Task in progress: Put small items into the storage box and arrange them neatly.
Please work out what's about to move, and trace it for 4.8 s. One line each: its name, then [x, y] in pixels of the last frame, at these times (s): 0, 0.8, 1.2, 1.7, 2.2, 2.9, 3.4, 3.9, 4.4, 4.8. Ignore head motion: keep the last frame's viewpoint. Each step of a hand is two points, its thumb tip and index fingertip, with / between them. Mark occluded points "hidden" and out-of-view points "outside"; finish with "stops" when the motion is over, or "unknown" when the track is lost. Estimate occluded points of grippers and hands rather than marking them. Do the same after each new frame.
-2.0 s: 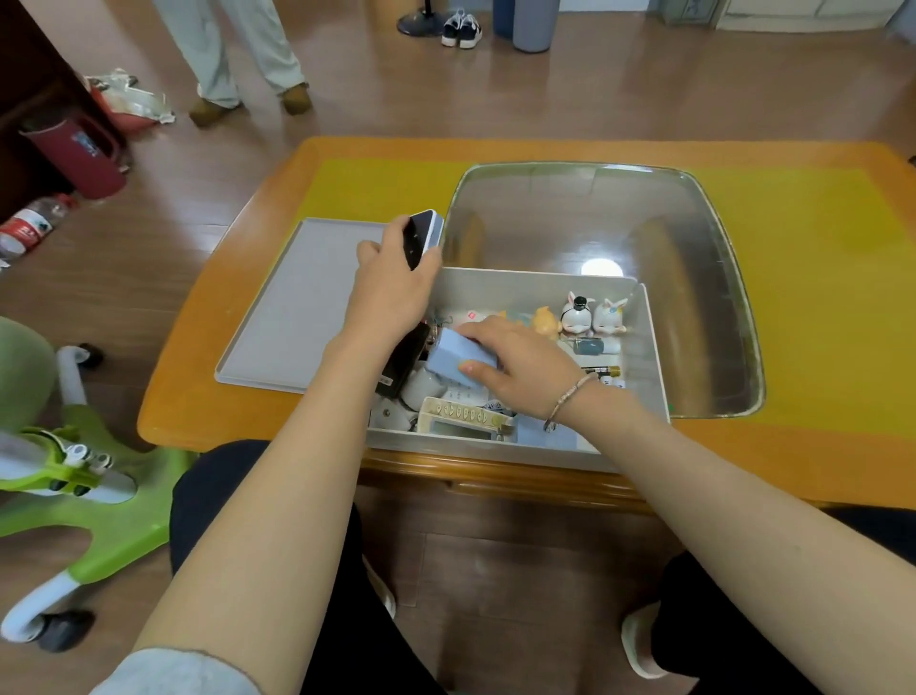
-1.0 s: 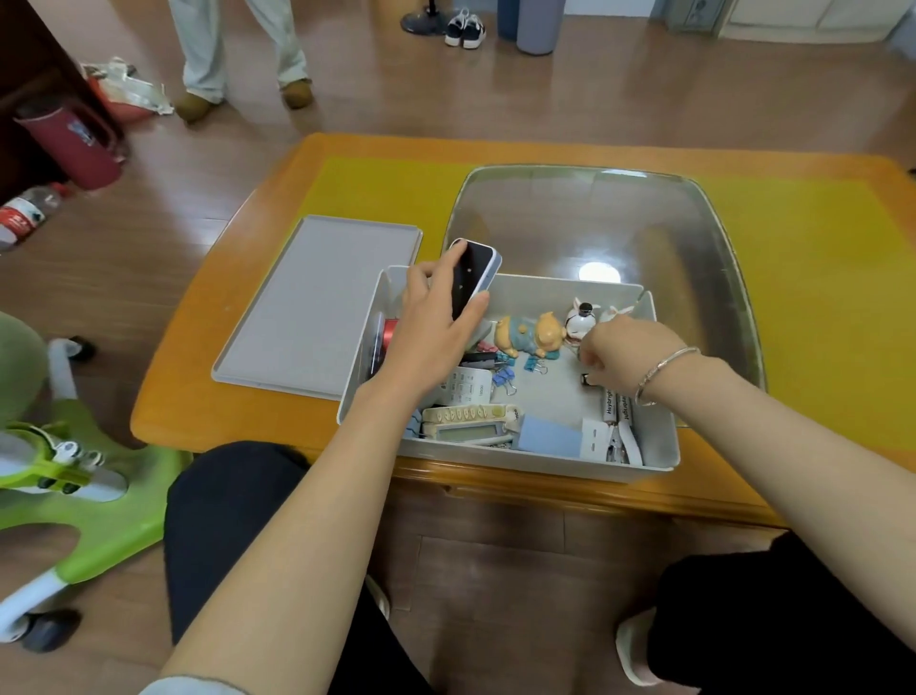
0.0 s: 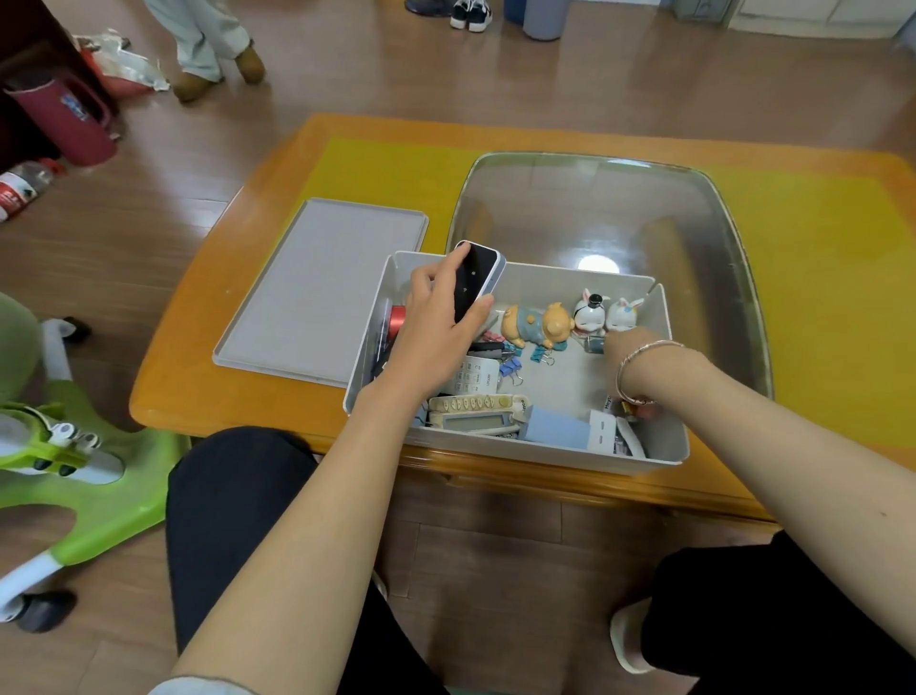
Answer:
black pocket Wi-Fi device with white rim: [477, 279] [410, 271] [400, 277] stops
white square charger: [601, 431] [601, 431] [601, 431] [601, 431] [601, 431] [601, 431] [601, 431] [597, 420] [587, 412] [580, 406]
bunch of batteries and small tube: [589, 377] [580, 382] [551, 385] [540, 381] [534, 387] [465, 306] [461, 323] stops
left hand: [484, 293]/[462, 239] [426, 280]/[386, 234] [419, 291]/[376, 246] stops
right hand: [629, 390]/[620, 380] [566, 409]/[582, 377] [562, 390]/[564, 374] [542, 394]/[549, 383] [538, 400]/[557, 394] [459, 323]/[477, 323] [465, 298]/[464, 279] [569, 446]/[581, 407] [558, 443]/[552, 402] [571, 430]/[556, 394]

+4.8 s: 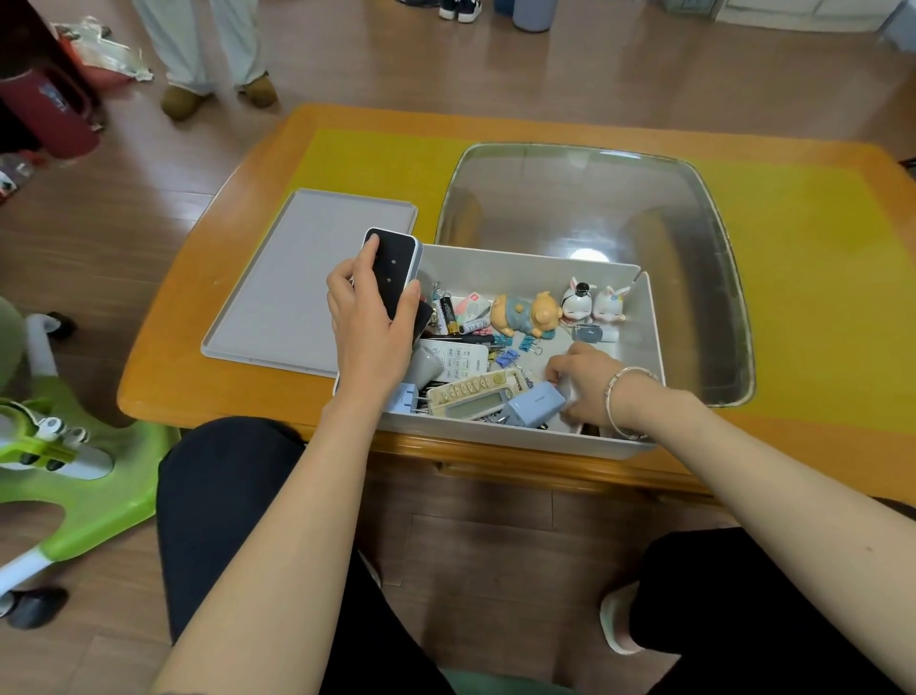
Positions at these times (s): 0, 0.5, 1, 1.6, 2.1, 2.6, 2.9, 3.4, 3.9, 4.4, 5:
black pocket Wi-Fi device with white rim: [394, 268] [393, 267] [392, 267] [397, 269] [449, 291] [573, 327] [593, 353] [581, 370] [580, 369] [580, 369] [588, 356]
light blue charger: [535, 404] [512, 405] stops
white square charger: [568, 393] [550, 357] [498, 292] [463, 294] [467, 295] stops
small white USB plug: hidden [563, 405] [507, 338] [466, 332] stops
left hand: [410, 281]/[368, 236] [410, 281]/[368, 236] [410, 281]/[368, 238] [417, 283]/[375, 237] [464, 321]/[427, 245] [567, 359]/[556, 288] [550, 377]/[550, 344] [574, 386]/[556, 368] [659, 427]/[588, 385] [663, 428]/[600, 380] [659, 426]/[608, 377]
right hand: [559, 417]/[545, 382] [536, 379]/[533, 354] [483, 313]/[476, 284] [470, 297]/[468, 265] [520, 297]/[501, 251] [574, 364]/[574, 302] [609, 374]/[616, 340] [589, 389]/[608, 347] [645, 324]/[642, 308] stops

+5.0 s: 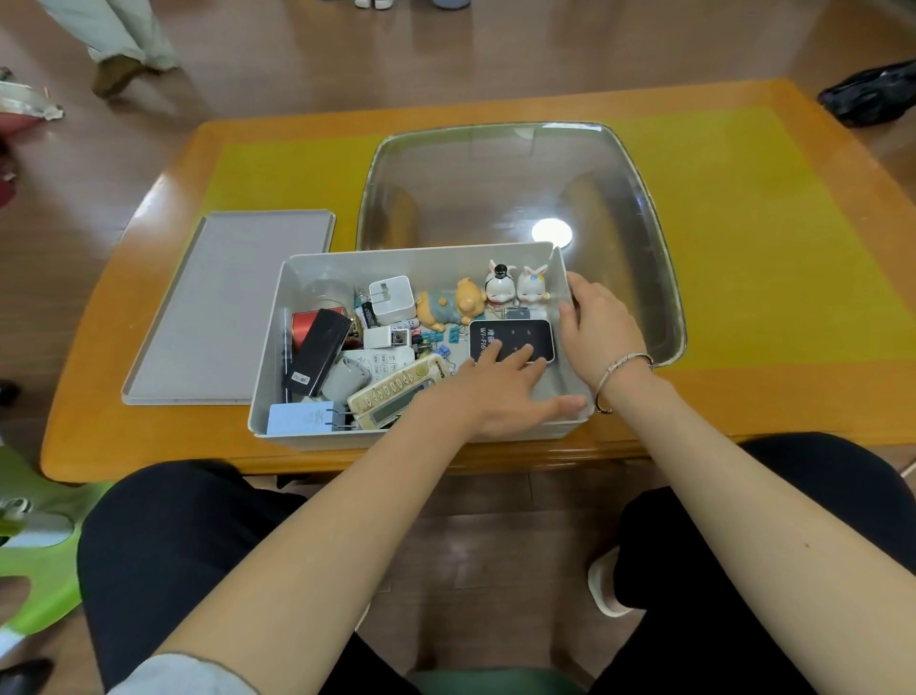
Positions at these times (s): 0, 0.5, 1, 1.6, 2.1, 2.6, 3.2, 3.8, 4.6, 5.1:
light blue charger: [428, 409] [428, 409] [428, 409] [428, 409] [428, 409] [421, 414] [415, 414] [484, 352] [497, 343] [492, 349]
left hand: [582, 401]/[540, 357] [583, 401]/[538, 355] [560, 388]/[538, 343] [508, 358]/[471, 318] [341, 332]/[324, 297] [333, 350]/[302, 317] [328, 346]/[299, 322] [368, 332]/[356, 305] [488, 361]/[470, 311] [481, 347]/[459, 329]
right hand: [564, 295]/[559, 281] [565, 295]/[559, 283] [568, 296]/[561, 280] [565, 297]/[564, 284] [481, 321]/[471, 308] [416, 415]/[453, 411] [401, 414]/[459, 406] [476, 375]/[491, 333] [492, 360]/[505, 322] [507, 362]/[508, 329]

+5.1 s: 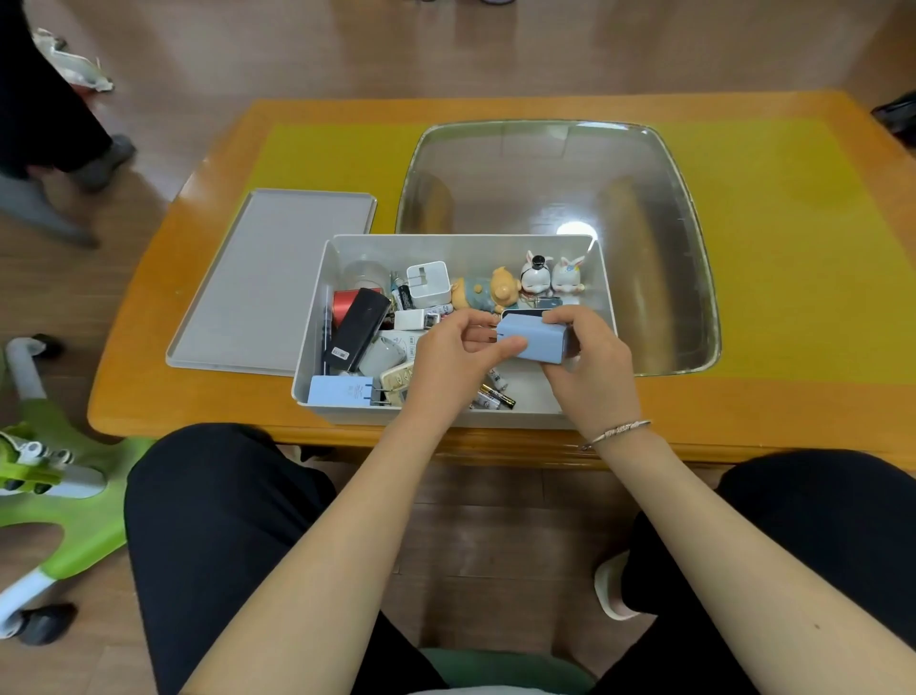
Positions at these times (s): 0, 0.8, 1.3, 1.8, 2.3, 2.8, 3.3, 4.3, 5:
light blue charger: [532, 338] [538, 338] [534, 338] [513, 338] [558, 366] [571, 380] [583, 383] stops
left hand: [519, 336]/[497, 318] [497, 334]/[502, 316] [545, 379]/[536, 290] [527, 371]/[514, 306] [551, 395]/[563, 340] [581, 389]/[560, 349] [586, 428]/[593, 369] [591, 433]/[579, 347] [391, 401]/[380, 363]
right hand: [542, 354]/[546, 321] [527, 353]/[543, 320] [522, 341]/[546, 304] [532, 342]/[532, 311] [595, 331]/[603, 287] [598, 333]/[605, 288] [599, 333]/[604, 287] [600, 333]/[603, 289] [463, 390]/[495, 410]

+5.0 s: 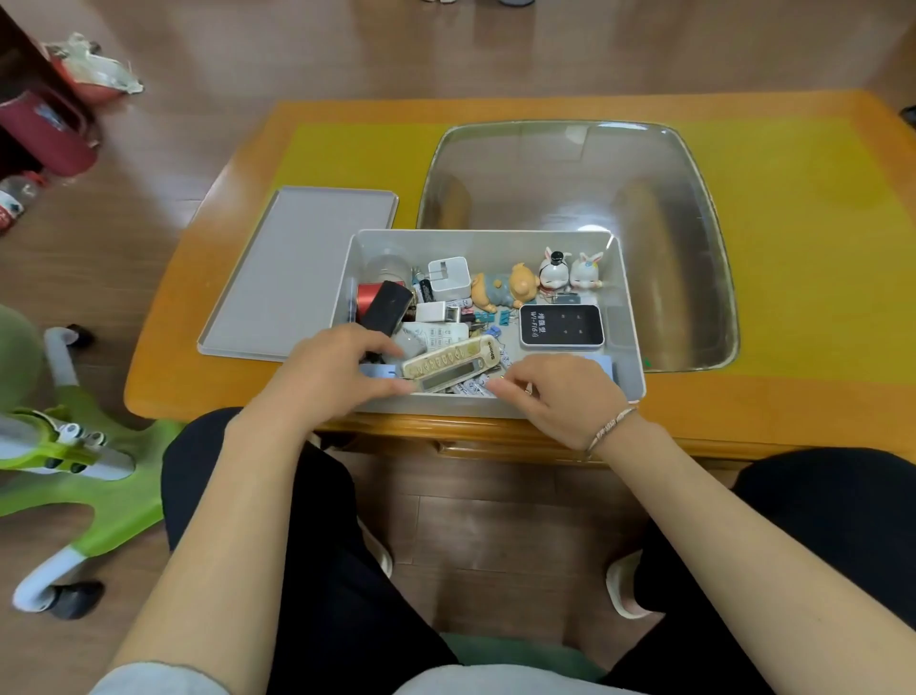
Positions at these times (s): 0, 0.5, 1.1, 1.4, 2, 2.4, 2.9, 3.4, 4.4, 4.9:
light blue charger: [378, 373] [403, 355] [437, 332] [510, 333] [553, 338] [539, 328] [538, 327] [537, 335] [539, 330] [564, 362]
left hand: [416, 388]/[405, 352] [413, 360]/[389, 370] [435, 286]/[433, 318] [484, 299]/[506, 308] [525, 334]/[540, 301] [518, 337]/[528, 286] [525, 342]/[515, 291] [528, 351]/[527, 303] [534, 347]/[531, 310] [565, 359]/[542, 335]
right hand: [486, 378]/[515, 400] [480, 402]/[522, 411] [487, 384]/[492, 370] [495, 363]/[515, 297] [529, 348]/[556, 319] [522, 343]/[538, 306] [537, 333]/[541, 305] [539, 328]/[540, 315] [554, 339]/[561, 287] [633, 329]/[599, 314]

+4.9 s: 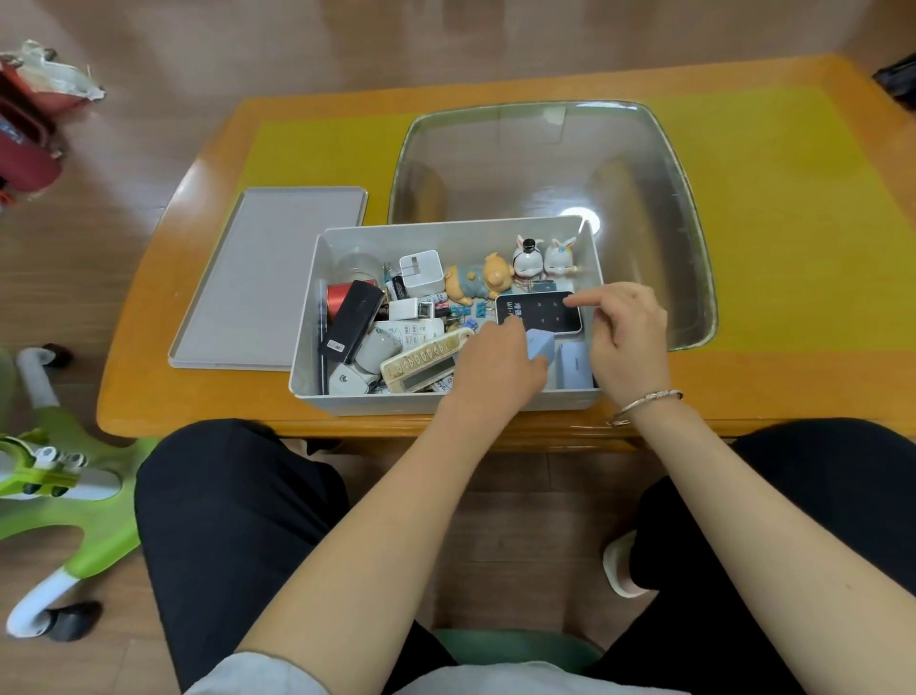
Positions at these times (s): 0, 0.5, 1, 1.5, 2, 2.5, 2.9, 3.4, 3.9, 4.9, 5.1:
light blue charger: [540, 353] [548, 365] [549, 367] [541, 374] stops
white square charger: [421, 271] [421, 271] [421, 271] [421, 271] [421, 271] [412, 267] [407, 268] [436, 280] [476, 315] [494, 308] [493, 307]
left hand: [541, 349]/[517, 326] [543, 363]/[545, 330] [548, 365]/[560, 332] [538, 347]/[546, 316] [353, 314]/[350, 285] [342, 321]/[325, 292] [346, 322]/[340, 298] [342, 305]/[343, 289] [468, 306]/[469, 321] [498, 318]/[485, 278] [493, 315]/[472, 269]
right hand: [606, 314]/[571, 301] [609, 311]/[577, 299] [611, 315]/[575, 305] [600, 316]/[568, 302] [468, 291]/[470, 268] [390, 277]/[433, 270] [398, 281]/[429, 273] [435, 305]/[438, 255] [480, 348]/[481, 283] [507, 319]/[504, 306] [498, 324]/[503, 303]

